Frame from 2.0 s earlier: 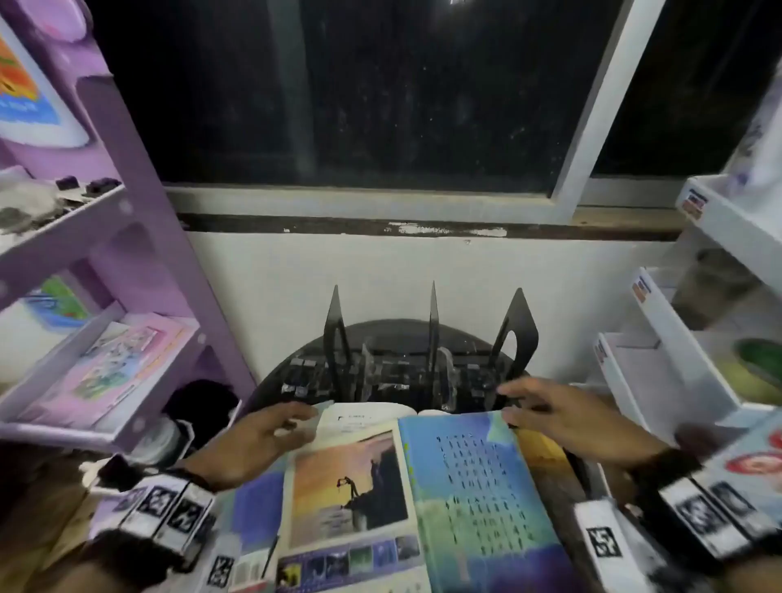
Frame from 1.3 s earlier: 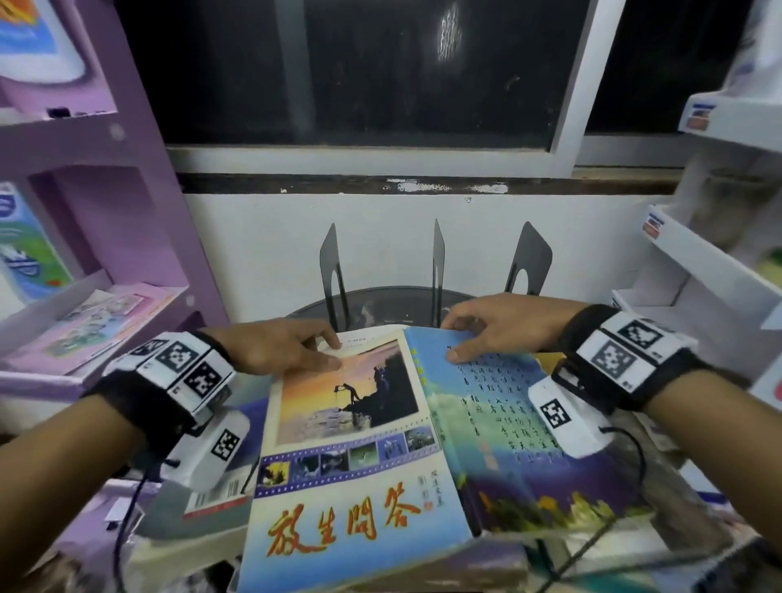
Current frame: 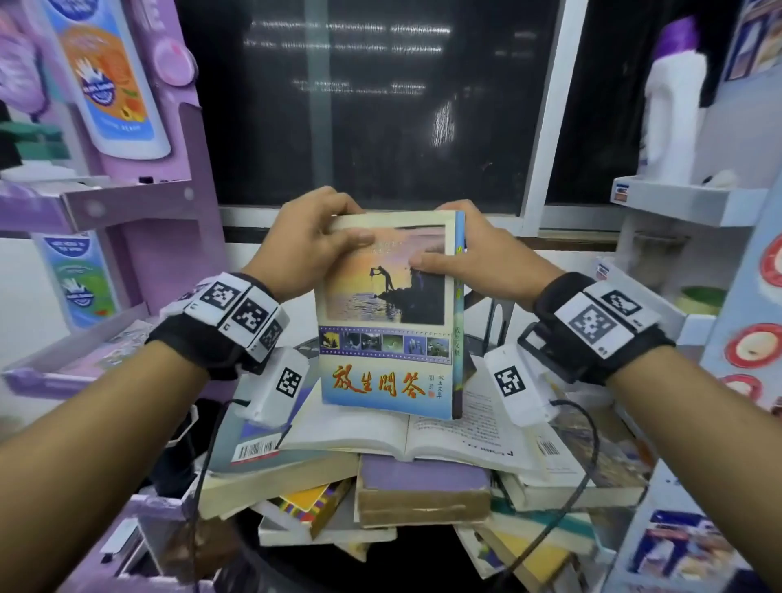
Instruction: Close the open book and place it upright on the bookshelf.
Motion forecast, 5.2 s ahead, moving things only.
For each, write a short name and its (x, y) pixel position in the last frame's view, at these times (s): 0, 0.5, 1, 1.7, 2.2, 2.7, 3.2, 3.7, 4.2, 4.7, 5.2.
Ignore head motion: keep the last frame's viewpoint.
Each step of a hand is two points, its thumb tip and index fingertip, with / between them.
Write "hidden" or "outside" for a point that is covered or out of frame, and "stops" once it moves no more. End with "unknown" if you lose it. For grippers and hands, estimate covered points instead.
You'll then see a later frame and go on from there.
blue paperback with sunset cover: (390, 315) (397, 326) (403, 326) (393, 308) (396, 317) (395, 317) (402, 276) (390, 258) (369, 287) (355, 301) (350, 299)
left hand: (374, 232)/(364, 230) (378, 244)/(365, 211) (385, 258)/(372, 236) (375, 245)/(359, 222) (381, 250)/(361, 223) (373, 250)/(354, 228) (352, 245)/(344, 232) (337, 273)/(337, 270) (338, 274)/(347, 271) (339, 274)/(345, 270) (342, 294)/(344, 274)
right hand: (410, 257)/(434, 221) (414, 267)/(422, 222) (421, 279)/(422, 227) (413, 267)/(397, 210) (408, 281)/(399, 234) (405, 272)/(395, 241) (422, 232)/(417, 214) (407, 221)/(405, 215) (381, 255)/(383, 252) (350, 267)/(363, 269) (335, 270)/(349, 269)

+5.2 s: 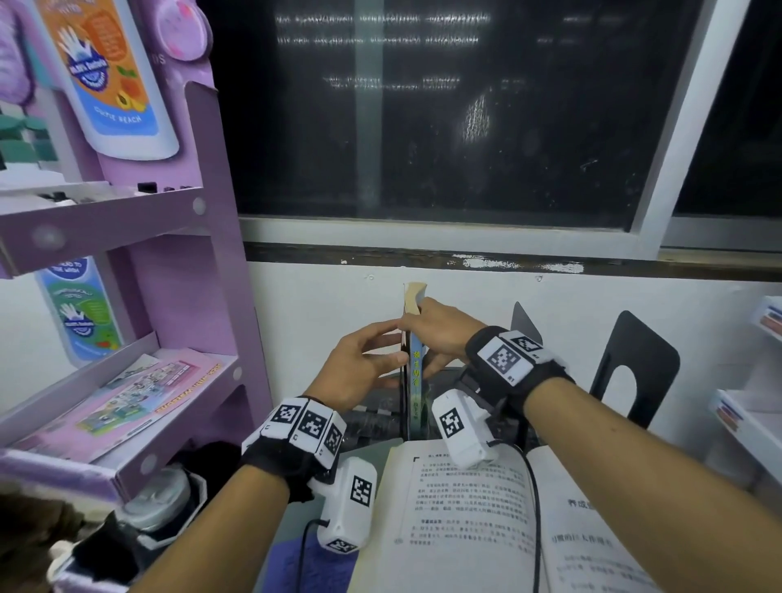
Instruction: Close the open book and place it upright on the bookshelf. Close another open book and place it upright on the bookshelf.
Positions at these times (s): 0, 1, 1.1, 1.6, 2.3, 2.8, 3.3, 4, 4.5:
blue paperback with sunset cover: (415, 361) (406, 365) (407, 363) (407, 364) (427, 372) stops
pale yellow paperback: (533, 532) (533, 532) (533, 532) (533, 532) (533, 532) (533, 532) (533, 532) (509, 533) (515, 490)
left hand: (406, 356)/(409, 325) (399, 357)/(400, 337) (400, 357)/(400, 336) (401, 359)/(404, 336) (392, 385)/(394, 368) (454, 463)/(433, 459) (461, 518)/(425, 453) (463, 518)/(424, 456) (467, 491)/(395, 404)
right hand: (394, 317)/(410, 311) (367, 327)/(390, 323) (375, 329)/(392, 323) (384, 328)/(393, 329) (430, 354)/(445, 350) (597, 477)/(609, 479) (650, 531)/(675, 534) (649, 524)/(653, 473) (663, 444)/(673, 396)

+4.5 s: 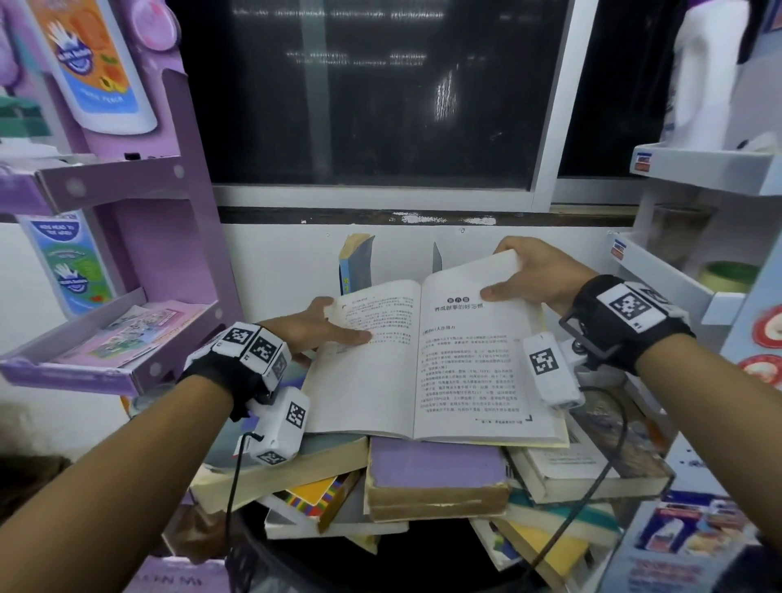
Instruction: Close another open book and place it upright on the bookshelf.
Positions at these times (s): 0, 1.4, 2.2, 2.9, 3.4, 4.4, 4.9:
pale yellow paperback: (419, 357) (398, 305) (377, 303) (403, 309) (387, 320) (418, 290) (398, 275)
left hand: (373, 335)/(335, 302) (397, 227)/(395, 210) (352, 249)/(355, 217) (357, 248)/(367, 226) (357, 249)/(352, 227) (349, 247)/(344, 232) (354, 252)/(352, 241)
right hand: (482, 296)/(492, 271) (406, 214)/(419, 198) (400, 255)/(421, 210) (414, 269)/(451, 237) (392, 270)/(385, 228) (428, 236)/(429, 224) (407, 233)/(406, 226)

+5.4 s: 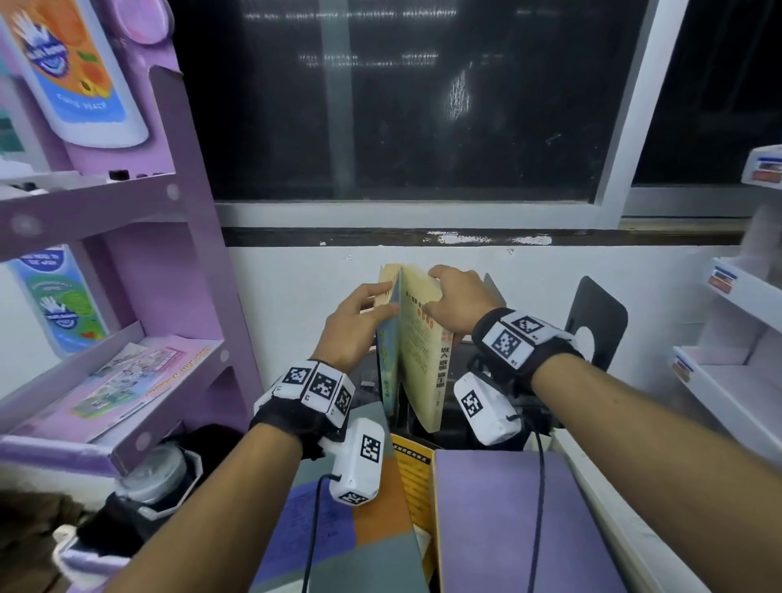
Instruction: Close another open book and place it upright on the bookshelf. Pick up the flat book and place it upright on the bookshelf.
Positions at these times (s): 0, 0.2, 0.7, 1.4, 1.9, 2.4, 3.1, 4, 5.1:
pale yellow paperback: (424, 346) (420, 346) (410, 348) (400, 349) (398, 349) (399, 350) stops
thick grey-green book with blue and orange panels: (336, 520) (336, 520) (336, 520) (336, 520) (336, 520) (336, 520) (336, 520) (336, 520) (322, 506)
left hand: (398, 303)/(395, 286) (393, 300)/(395, 284) (393, 297)/(398, 281) (389, 300)/(394, 282) (386, 300)/(393, 285) (387, 301)/(393, 287) (366, 326)/(362, 306) (283, 480)/(270, 461) (270, 553)/(247, 500)
right hand: (428, 304)/(431, 287) (422, 304)/(425, 289) (398, 303)/(407, 293) (387, 335)/(392, 300) (384, 331)/(393, 293) (387, 335)/(395, 307) (380, 362)/(397, 342) (327, 490)/(362, 473) (323, 532)/(371, 458)

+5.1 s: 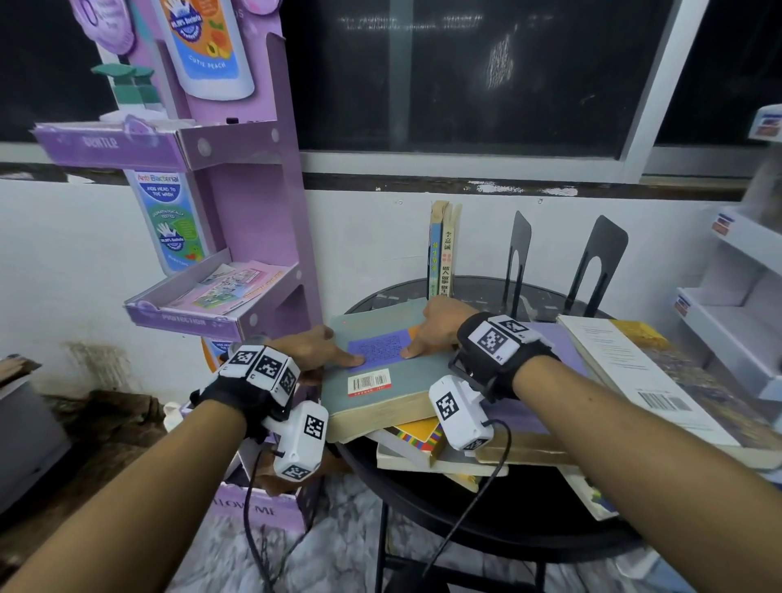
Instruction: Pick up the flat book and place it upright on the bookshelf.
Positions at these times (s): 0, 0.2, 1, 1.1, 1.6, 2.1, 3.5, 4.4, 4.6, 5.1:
thick grey-green book with blue and orange panels: (385, 362) (382, 361) (388, 290) (393, 283) (392, 291) (395, 291) (411, 259) (533, 231) (525, 228) (489, 239)
left hand: (361, 364)/(340, 342) (360, 362)/(333, 331) (360, 320)/(336, 252) (370, 319)/(348, 249) (368, 299)/(339, 252) (334, 196)/(328, 200) (326, 152)/(342, 161) (446, 208)/(434, 198) (452, 212)/(447, 200) (448, 222)/(450, 212)
right hand: (397, 350)/(425, 320) (401, 350)/(427, 322) (415, 316)/(456, 218) (416, 315)/(464, 209) (419, 306)/(462, 215) (411, 243)/(442, 182) (425, 191)/(431, 151) (550, 164)/(572, 140) (538, 160)/(560, 142) (497, 188)/(509, 175)

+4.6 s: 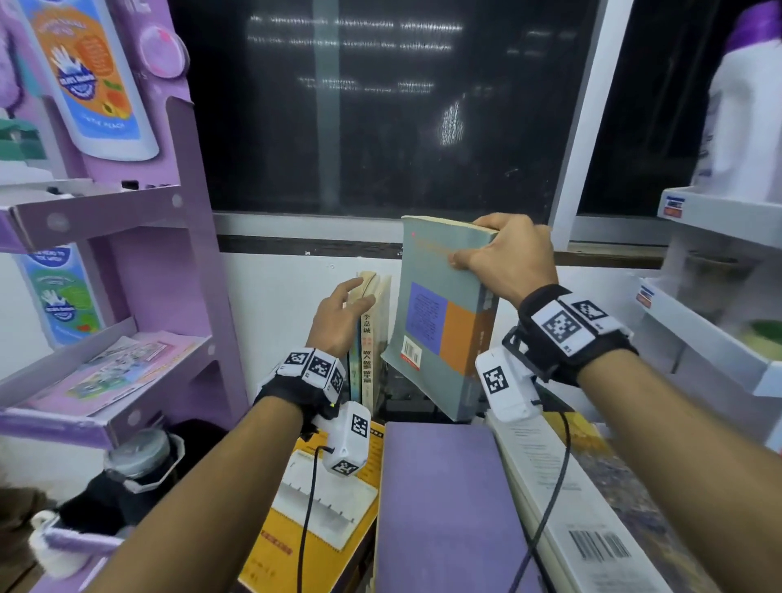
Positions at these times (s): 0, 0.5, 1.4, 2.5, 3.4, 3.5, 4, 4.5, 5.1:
thick grey-green book with blue and orange panels: (444, 315) (411, 320) (393, 334) (382, 338) (380, 339) (380, 340) stops
left hand: (368, 294)/(365, 278) (366, 302)/(369, 290) (366, 299)/(370, 288) (372, 324)/(361, 288) (369, 324)/(361, 295) (369, 324)/(360, 293) (365, 330)/(360, 296) (370, 351)/(353, 311) (429, 446)/(400, 399)
right hand: (448, 247)/(472, 226) (415, 269)/(428, 253) (386, 288)/(403, 273) (359, 282)/(389, 276) (356, 286)/(383, 277) (355, 286)/(381, 281) (366, 311)/(379, 303) (392, 366)/(415, 359) (440, 456)/(465, 454)

